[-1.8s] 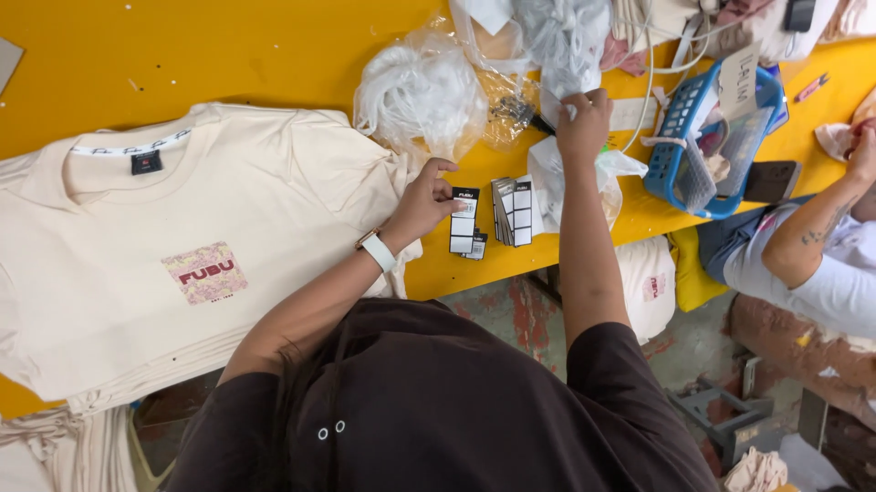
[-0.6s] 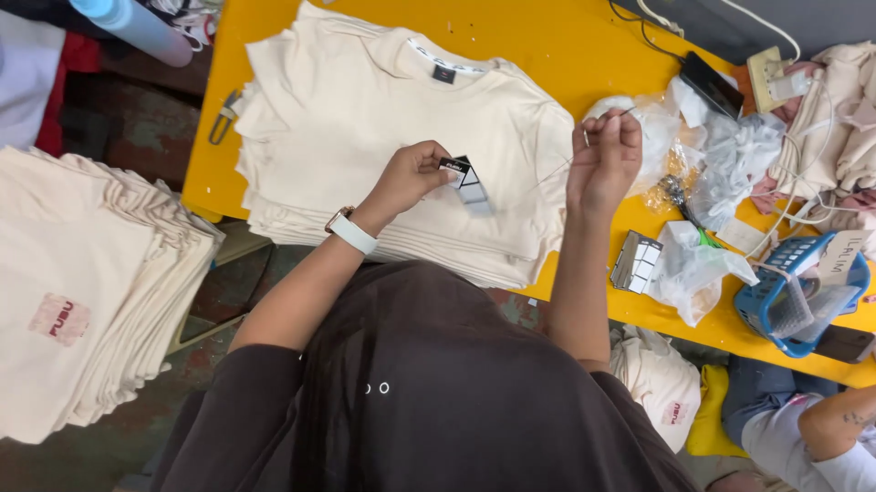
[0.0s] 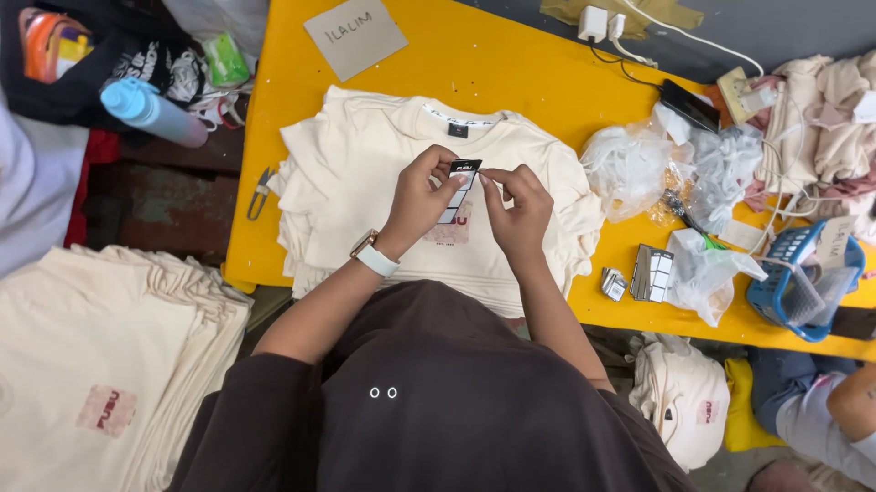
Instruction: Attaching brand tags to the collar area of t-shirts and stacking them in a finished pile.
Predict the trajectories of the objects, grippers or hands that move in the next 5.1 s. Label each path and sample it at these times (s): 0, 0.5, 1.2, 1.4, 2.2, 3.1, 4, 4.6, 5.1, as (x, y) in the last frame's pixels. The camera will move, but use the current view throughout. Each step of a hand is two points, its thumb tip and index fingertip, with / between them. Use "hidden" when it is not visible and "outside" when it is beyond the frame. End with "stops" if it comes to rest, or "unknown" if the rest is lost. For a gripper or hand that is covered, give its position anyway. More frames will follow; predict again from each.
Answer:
black and white brand tags: (458, 189) (470, 169) (472, 168) (473, 167) (469, 173) hidden (454, 190) (470, 178) (452, 201)
left hand: (463, 176)/(458, 165) (469, 172)/(465, 165) (470, 174)/(466, 169) (471, 171)/(468, 164) (468, 176)/(472, 171) (461, 187)/(468, 182) (458, 131)/(455, 134) (470, 200)/(477, 205) (474, 169)/(473, 172)
right hand: (480, 176)/(481, 172) (489, 168)/(485, 168) (484, 175)/(482, 175) (487, 175)/(485, 174) (488, 176)/(485, 178) (490, 148)/(486, 146) (475, 138)/(472, 133) (473, 143)/(483, 120) (436, 125)/(442, 116)

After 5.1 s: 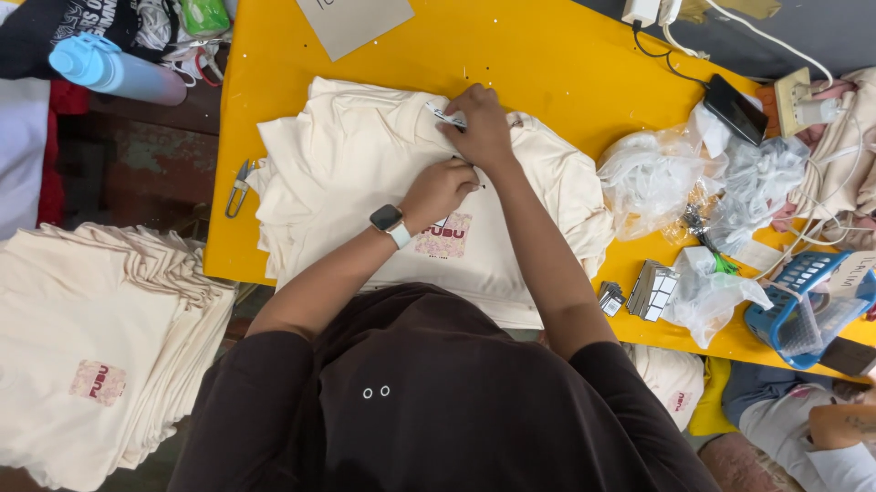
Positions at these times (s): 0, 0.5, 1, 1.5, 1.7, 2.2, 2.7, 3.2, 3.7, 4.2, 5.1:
cream FUBU t-shirt: (435, 202) (435, 202) (435, 202) (435, 202) (435, 202) (429, 200) (415, 245) (231, 427) outside (97, 330) (97, 330)
black and white brand tags: (449, 212) (440, 188) (443, 187) (440, 190) (445, 185) (445, 185) hidden hidden hidden hidden hidden
left hand: (476, 183)/(475, 185) (443, 134)/(444, 136) (446, 133)/(449, 138) (445, 137)/(453, 146) (435, 154)/(436, 148) (269, 267)/(270, 267) (213, 415)/(201, 432) outside outside (240, 394)/(241, 394) (534, 350)/(531, 340)
right hand: (438, 125)/(446, 114) (457, 125)/(455, 124) (458, 122)/(455, 123) (452, 137)/(454, 137) (483, 159)/(502, 136) (586, 279)/(588, 295) (598, 302)/(588, 303) (206, 313)/(220, 312) outside (328, 356)/(332, 332) (613, 311)/(613, 321)

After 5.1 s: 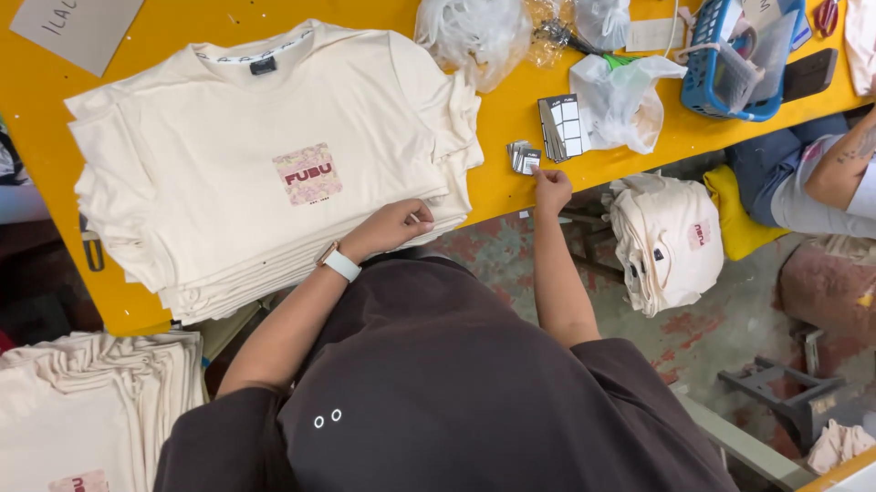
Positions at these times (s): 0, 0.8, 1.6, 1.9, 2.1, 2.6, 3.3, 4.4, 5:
small barcode tag: (527, 161) (478, 162) (501, 111) (490, 123) (506, 127) (486, 115) (459, 133) (259, 173) (254, 159)
long black and white tag: hidden (568, 123) (535, 102) (581, 118) (583, 101) (487, 96) (468, 125) (219, 212) hidden
left hand: (432, 227)/(430, 222) (484, 153)/(474, 153) (500, 93)/(495, 93) (490, 107)/(488, 108) (505, 107)/(500, 107) (484, 95)/(482, 80) (462, 117)/(460, 102) (243, 182)/(227, 172) (242, 167)/(236, 159)
right hand: (533, 165)/(540, 175) (567, 114)/(579, 113) (524, 104)/(524, 87) (578, 118)/(583, 105) (578, 103)/(576, 79) (581, 34)/(581, 24) (587, 9)/(588, 8) (263, 149)/(261, 147) (254, 154)/(251, 154)

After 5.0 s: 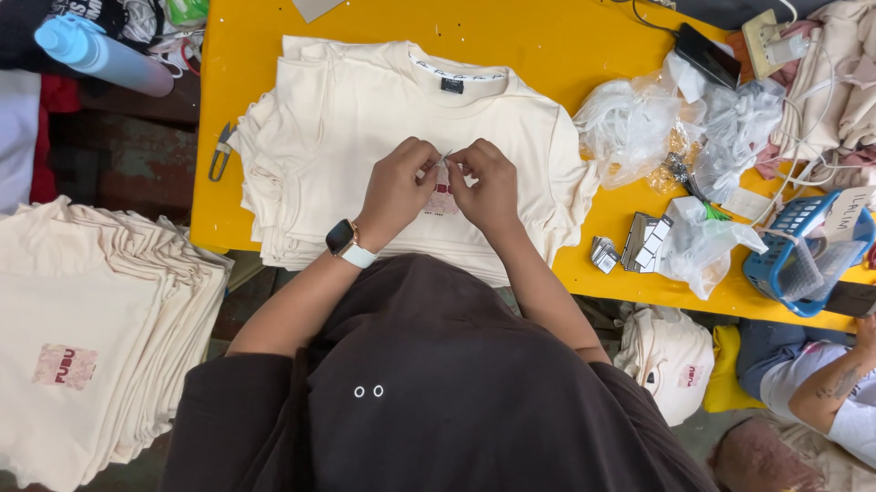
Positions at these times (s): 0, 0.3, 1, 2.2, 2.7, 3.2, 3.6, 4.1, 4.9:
small barcode tag: (441, 164) (443, 149) (448, 121) (472, 126) (472, 126) (473, 128) (474, 125) (475, 123) (450, 104)
long black and white tag: hidden hidden (437, 136) (454, 125) (454, 125) (450, 131) (450, 131) (449, 135) (436, 124)
left hand: (434, 169)/(437, 161) (436, 166)/(440, 166) (439, 119)/(438, 108) (450, 75)/(450, 78) (472, 166)/(487, 167) (486, 161)/(496, 167) (497, 152)/(501, 155) (497, 150)/(500, 146) (437, 91)/(438, 87)
right hand: (450, 162)/(450, 163) (450, 166)/(440, 158) (484, 53)/(479, 52) (480, 86)/(477, 84) (468, 91)/(471, 73) (474, 93)/(470, 74) (474, 94)/(472, 80) (472, 96)/(467, 73) (442, 69)/(443, 64)

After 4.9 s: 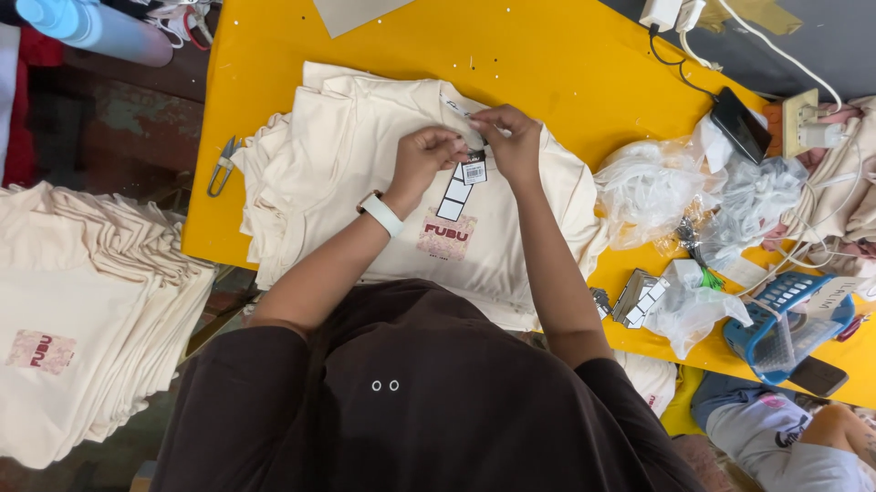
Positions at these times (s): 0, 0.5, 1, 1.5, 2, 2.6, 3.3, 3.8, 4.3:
cream FUBU t-shirt: (435, 198) (435, 198) (435, 198) (435, 198) (435, 198) (430, 211) (424, 306) (187, 438) outside
small barcode tag: (474, 168) (475, 167) (477, 166) (478, 166) (467, 179) (448, 212) hidden hidden hidden
long black and white tag: (456, 193) (455, 190) (456, 191) (458, 191) (456, 201) (429, 232) hidden hidden hidden
left hand: (461, 142)/(462, 138) (456, 137)/(466, 138) (459, 138)/(469, 144) (460, 138)/(469, 139) (457, 146)/(459, 153) (269, 198)/(267, 206) (184, 427)/(173, 414) outside unknown
right hand: (470, 121)/(472, 117) (483, 128)/(477, 131) (476, 132)/(474, 134) (474, 129)/(471, 133) (472, 143)/(463, 146) (563, 285)/(559, 303) (622, 376)/(623, 374) (233, 341)/(209, 313) outside

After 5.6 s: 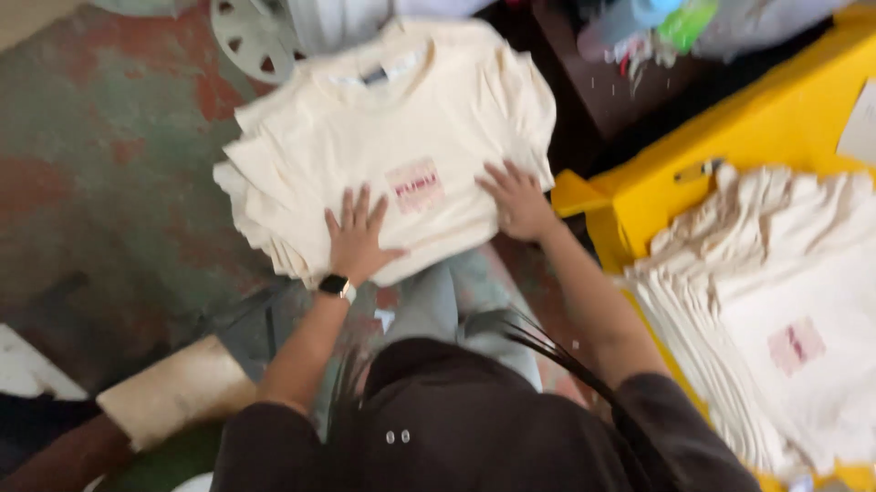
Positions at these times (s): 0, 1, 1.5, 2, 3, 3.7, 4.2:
cream FUBU t-shirt: (397, 150) (402, 127) stops
left hand: (404, 255)/(387, 199) (376, 282)/(389, 240) (565, 324)/(570, 316) (752, 403)/(752, 403) outside/(838, 490) outside outside
right hand: (504, 219)/(478, 182) (544, 232)/(530, 210) outside outside outside outside outside

